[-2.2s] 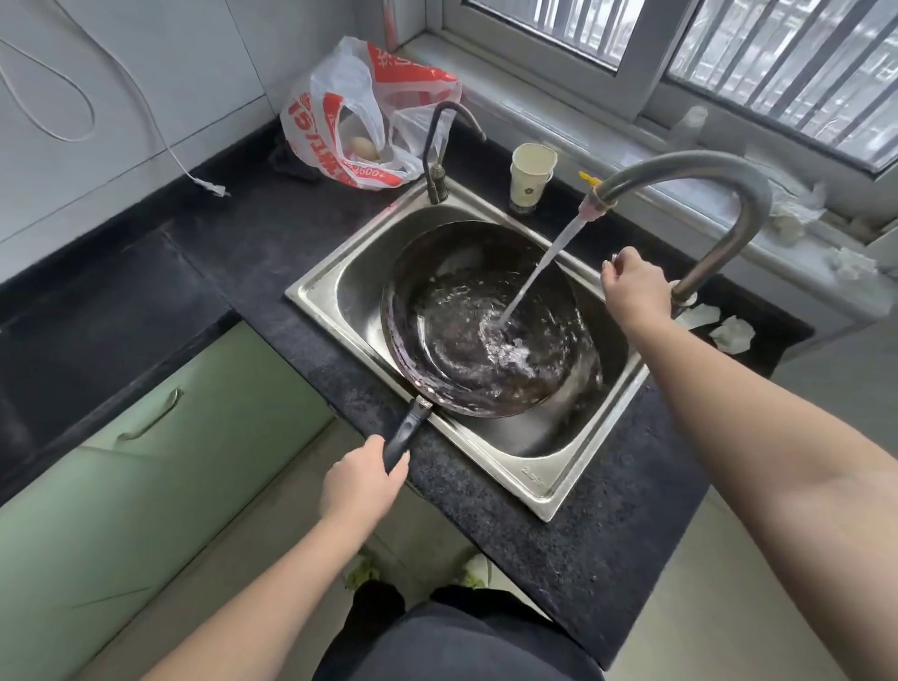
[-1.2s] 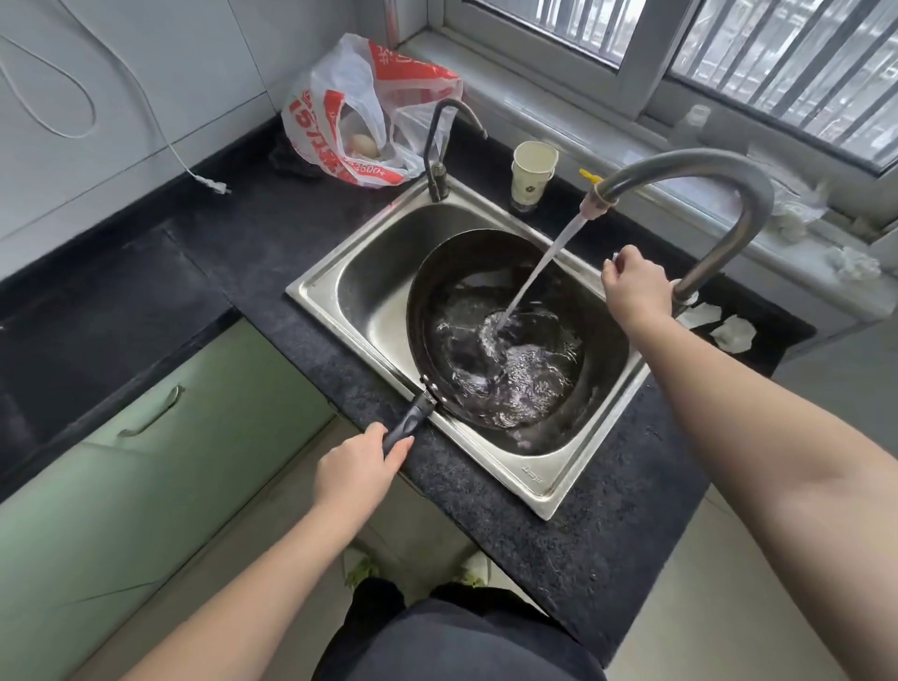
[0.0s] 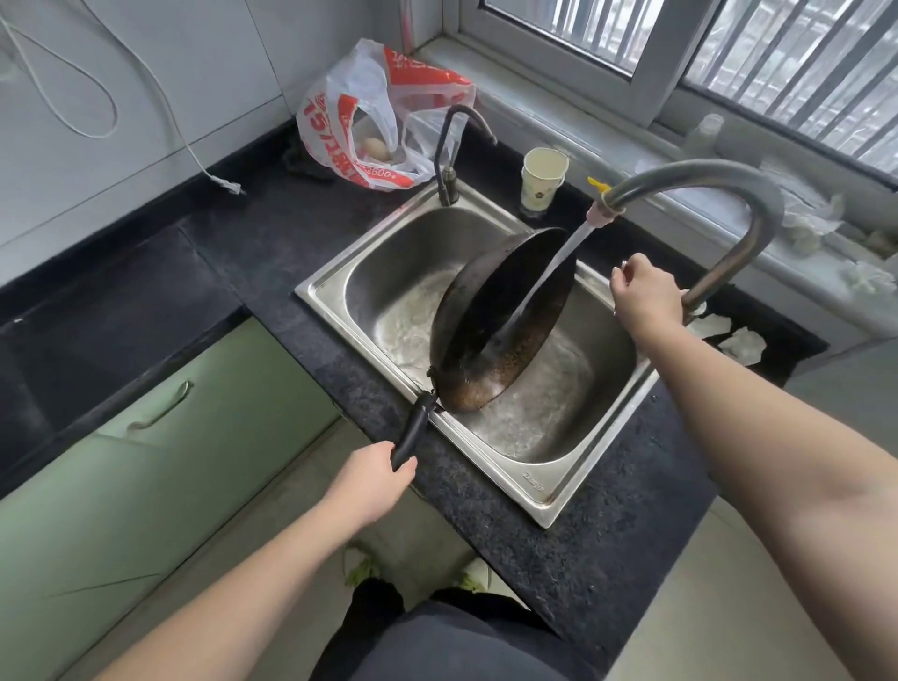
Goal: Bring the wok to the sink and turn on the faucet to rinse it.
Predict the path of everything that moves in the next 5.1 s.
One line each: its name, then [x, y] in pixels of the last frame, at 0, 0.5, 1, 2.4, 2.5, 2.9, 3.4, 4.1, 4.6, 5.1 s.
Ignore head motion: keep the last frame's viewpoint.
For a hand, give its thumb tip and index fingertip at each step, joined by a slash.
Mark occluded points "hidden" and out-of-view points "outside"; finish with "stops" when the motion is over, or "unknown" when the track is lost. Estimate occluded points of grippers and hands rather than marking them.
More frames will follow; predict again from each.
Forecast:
black wok with long handle: [500, 320] [484, 307] [489, 311] [521, 311] [522, 310] [531, 309] [541, 299] [540, 295] [540, 301] [552, 302]
left hand: [412, 456]/[398, 472] [368, 402]/[346, 415] [385, 397]/[358, 417] [424, 340]/[388, 355] [421, 352]/[382, 356] [418, 332]/[409, 322] [431, 296]/[417, 288] [429, 293]/[417, 280] [443, 290]/[430, 272] [461, 282]/[448, 262]

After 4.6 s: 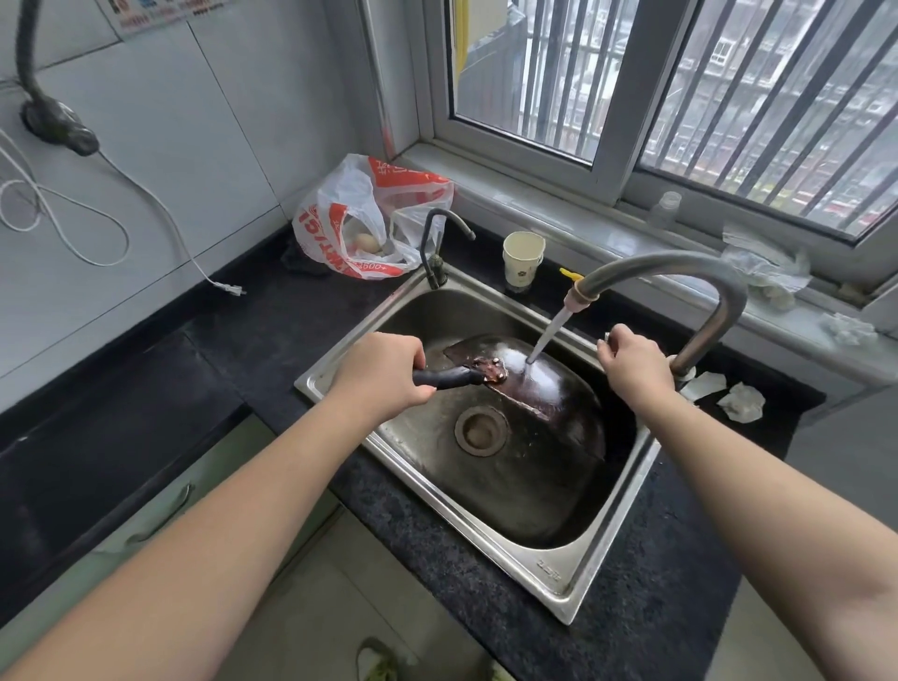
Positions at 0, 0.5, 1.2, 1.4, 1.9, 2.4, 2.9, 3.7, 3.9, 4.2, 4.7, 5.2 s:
black wok with long handle: [530, 386] [542, 386] [532, 410] [532, 413] [528, 396] [526, 412] [529, 404] [543, 385] [540, 382] [529, 384] [517, 380] [512, 411]
left hand: [435, 383]/[421, 366] [452, 374]/[437, 355] [429, 408]/[424, 388] [431, 411]/[424, 389] [424, 416]/[408, 402] [426, 426]/[413, 407] [431, 419]/[412, 407] [450, 361]/[428, 351] [445, 360]/[425, 350] [426, 376]/[406, 365] [401, 400]/[383, 392] [392, 454]/[375, 445]

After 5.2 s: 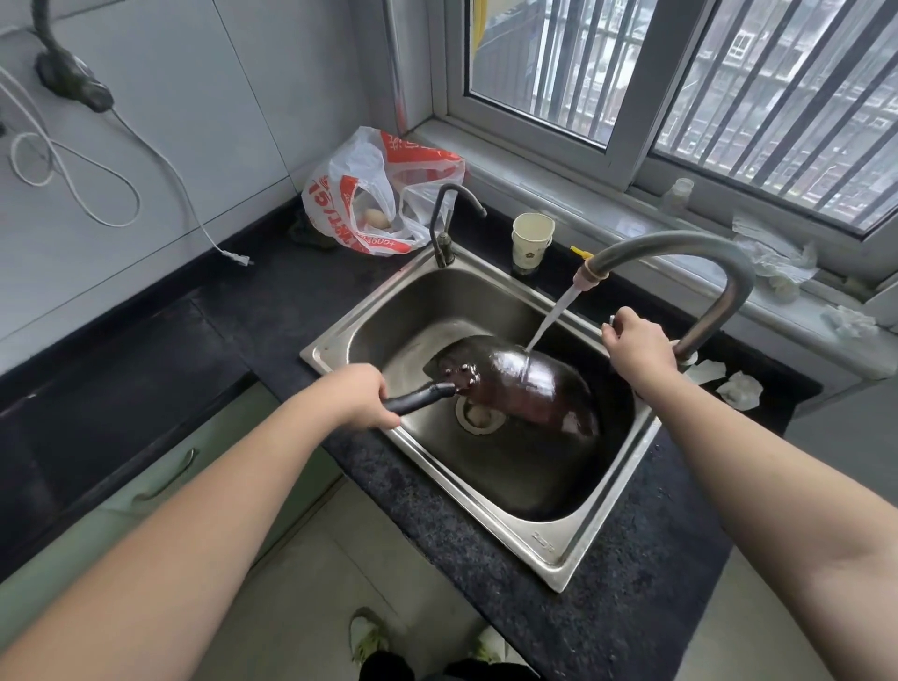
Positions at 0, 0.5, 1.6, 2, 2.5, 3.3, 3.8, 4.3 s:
black wok with long handle: [516, 386] [505, 409] [493, 405] [490, 390] [493, 385] [482, 379] stops
left hand: [397, 422]/[380, 413] [388, 472]/[386, 467] [383, 503]/[371, 510] [383, 495]/[374, 500] [385, 490]/[375, 494] [381, 487]/[372, 491] [372, 491]/[367, 491] [382, 491]/[370, 499]

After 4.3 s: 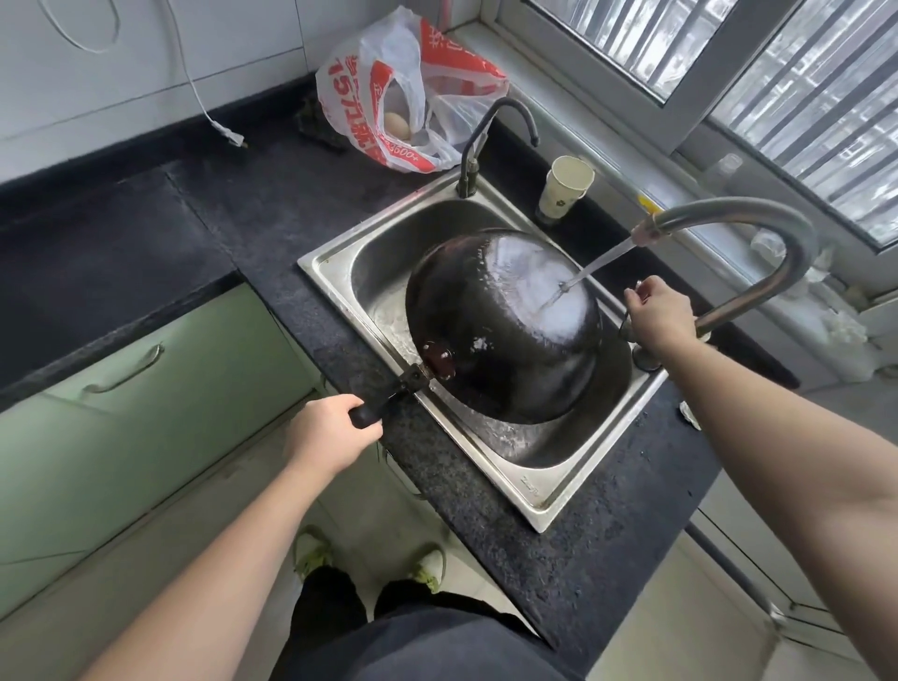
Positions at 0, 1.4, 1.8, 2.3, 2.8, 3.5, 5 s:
black wok with long handle: [502, 326] [520, 329] [515, 318] [504, 341] [504, 327] [512, 322] [532, 342]
left hand: [382, 419]/[369, 425] [395, 423]/[382, 428] [392, 416]/[382, 422] [364, 414]/[354, 416] [376, 380]/[352, 385] [371, 384]/[354, 368] [422, 448]/[417, 449]

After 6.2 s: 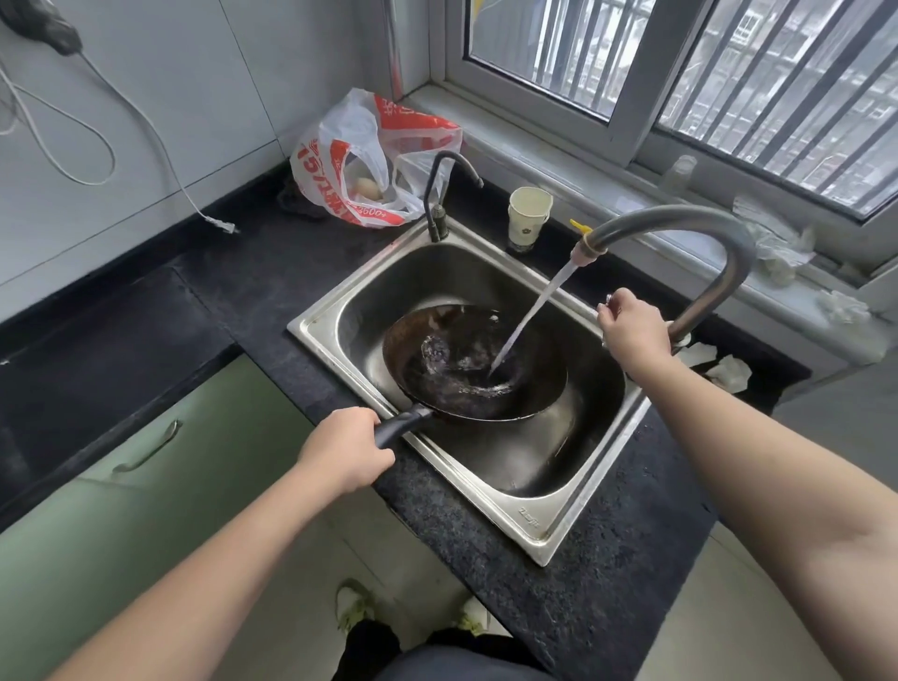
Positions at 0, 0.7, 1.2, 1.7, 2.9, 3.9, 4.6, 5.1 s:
black wok with long handle: [474, 364] [486, 382] [484, 384] [485, 381] [487, 368] [471, 369] stops
left hand: [382, 449]/[372, 447] [395, 452]/[380, 446] [392, 451]/[380, 450] [382, 462]/[369, 462] [379, 483]/[365, 484] [370, 488]/[363, 479] [357, 495]/[357, 491] [355, 489]/[357, 483]
right hand: [603, 302]/[611, 310] [602, 303]/[610, 314] [598, 301]/[608, 318] [597, 298]/[608, 318] [610, 323]/[612, 341] [384, 463]/[397, 470] [364, 439]/[381, 471] [376, 442]/[374, 450]

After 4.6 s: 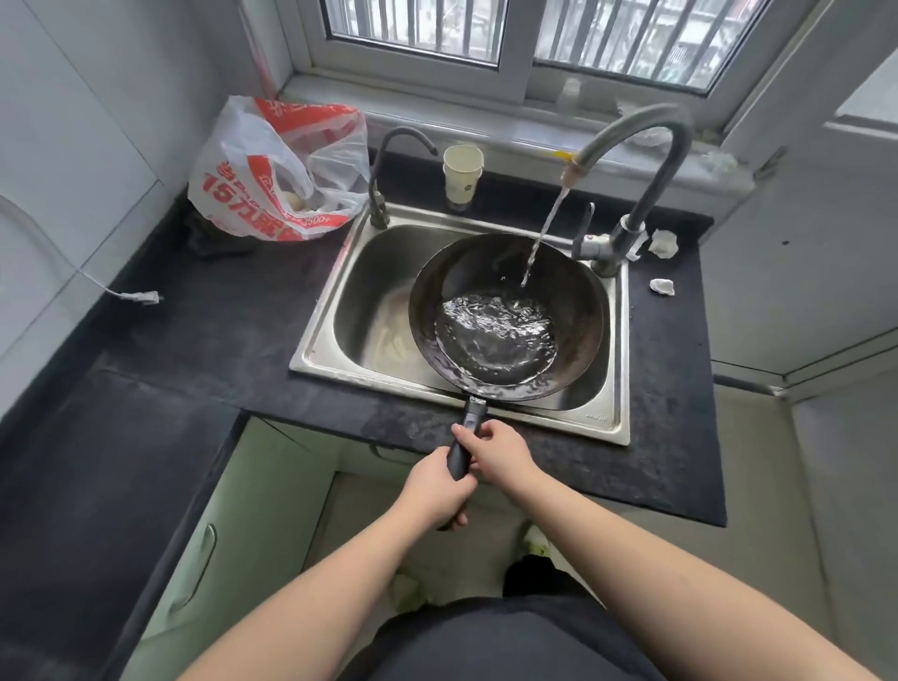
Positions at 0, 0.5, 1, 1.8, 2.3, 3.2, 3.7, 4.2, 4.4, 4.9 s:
black wok with long handle: [505, 319] [508, 321] [490, 301] [489, 297] [490, 297] [478, 293] [482, 277] [470, 269] stops
left hand: [470, 473]/[465, 471] [469, 467]/[468, 462] [449, 462]/[445, 460] [439, 462]/[428, 464] [439, 455]/[427, 455] [426, 454]/[414, 454] [430, 436]/[418, 436] [426, 446]/[415, 445] [430, 431]/[419, 430] [423, 432]/[411, 431]
right hand: [448, 423]/[469, 445] [451, 423]/[454, 431] [425, 412]/[436, 420] [412, 410]/[426, 421] [420, 410]/[426, 415] [409, 408]/[417, 413] [413, 397]/[420, 401] [406, 402]/[413, 408] [407, 390]/[417, 395] [407, 389]/[419, 394]

